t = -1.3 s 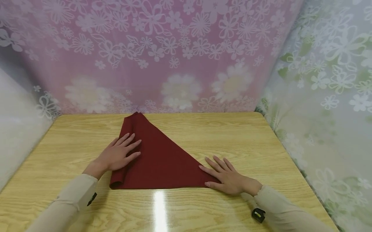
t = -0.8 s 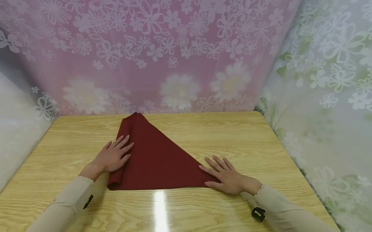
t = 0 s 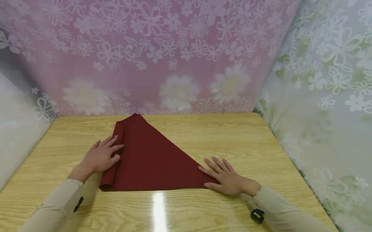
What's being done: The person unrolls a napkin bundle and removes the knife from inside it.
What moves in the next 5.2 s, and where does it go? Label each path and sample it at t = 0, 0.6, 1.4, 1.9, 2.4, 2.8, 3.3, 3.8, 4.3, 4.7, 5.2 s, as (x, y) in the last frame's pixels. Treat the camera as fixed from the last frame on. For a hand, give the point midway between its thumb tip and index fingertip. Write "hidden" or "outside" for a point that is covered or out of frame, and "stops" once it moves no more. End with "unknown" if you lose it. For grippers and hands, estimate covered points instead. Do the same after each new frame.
gold table knife: hidden hidden hidden (120, 131) (117, 131) (113, 131) (112, 133) (111, 133) (111, 133) (111, 134) (109, 135)
left hand: (126, 149) (121, 152) (128, 149) (128, 152) (121, 151) (117, 151) (113, 153) (114, 154) (122, 153) (116, 155) (111, 155)

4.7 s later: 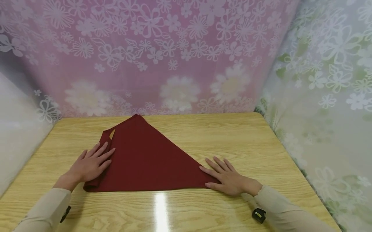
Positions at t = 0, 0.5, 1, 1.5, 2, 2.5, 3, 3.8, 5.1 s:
gold table knife: (112, 135) (110, 136) (102, 136) (100, 136) (100, 136) (99, 138) (95, 139) (89, 141) (90, 140)
left hand: (118, 155) (112, 155) (105, 154) (103, 154) (112, 154) (105, 157) (99, 156) (91, 156) (97, 156)

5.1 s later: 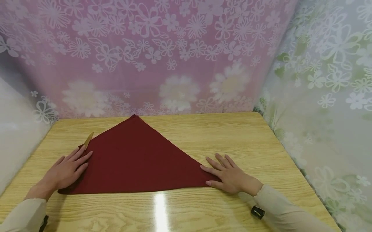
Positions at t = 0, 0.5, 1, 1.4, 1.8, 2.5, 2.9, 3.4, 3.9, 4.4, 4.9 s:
dark red cloth napkin: (137, 162) (136, 163) (135, 162) (135, 162) (134, 163) (134, 162) (134, 163) (144, 160) (159, 157) stops
gold table knife: (88, 141) (83, 145) (79, 145) (78, 145) (69, 149) (68, 150) (67, 150) (81, 148) (98, 147) stops
left hand: (95, 157) (85, 159) (79, 159) (77, 158) (68, 162) (70, 166) (73, 165) (86, 163) (106, 162) (102, 165) (97, 164)
right hand: (208, 174) (209, 173) (208, 173) (209, 173) (209, 173) (208, 173) (207, 173) (219, 172) (235, 169) (235, 169) unknown

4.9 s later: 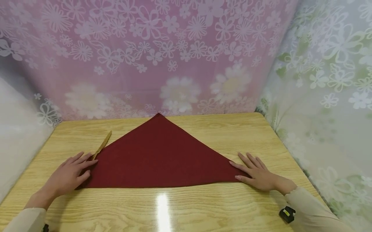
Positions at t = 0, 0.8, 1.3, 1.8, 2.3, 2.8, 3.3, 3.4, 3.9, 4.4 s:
gold table knife: (101, 148) (91, 150) stops
left hand: (99, 165) (91, 167) (90, 169) (84, 169) (81, 175) (75, 176) (68, 175) (67, 174) (63, 177) (63, 178)

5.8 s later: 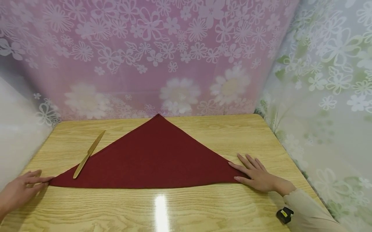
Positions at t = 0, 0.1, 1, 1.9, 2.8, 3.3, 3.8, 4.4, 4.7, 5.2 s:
left hand: (56, 178) (56, 178) (64, 162) (77, 158) (82, 156) (85, 157) (87, 158) (89, 160) (87, 163) (86, 165)
right hand: (237, 170) (236, 170) (238, 158) (230, 146) (222, 146) unknown

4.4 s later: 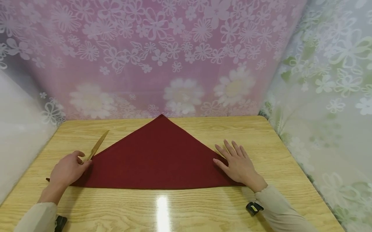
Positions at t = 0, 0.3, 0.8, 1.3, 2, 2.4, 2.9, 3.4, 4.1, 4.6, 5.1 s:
left hand: (93, 159) (91, 162) (90, 165) (90, 166) (88, 167) (88, 166) (87, 167) (90, 167) (90, 166) (85, 166) (88, 169)

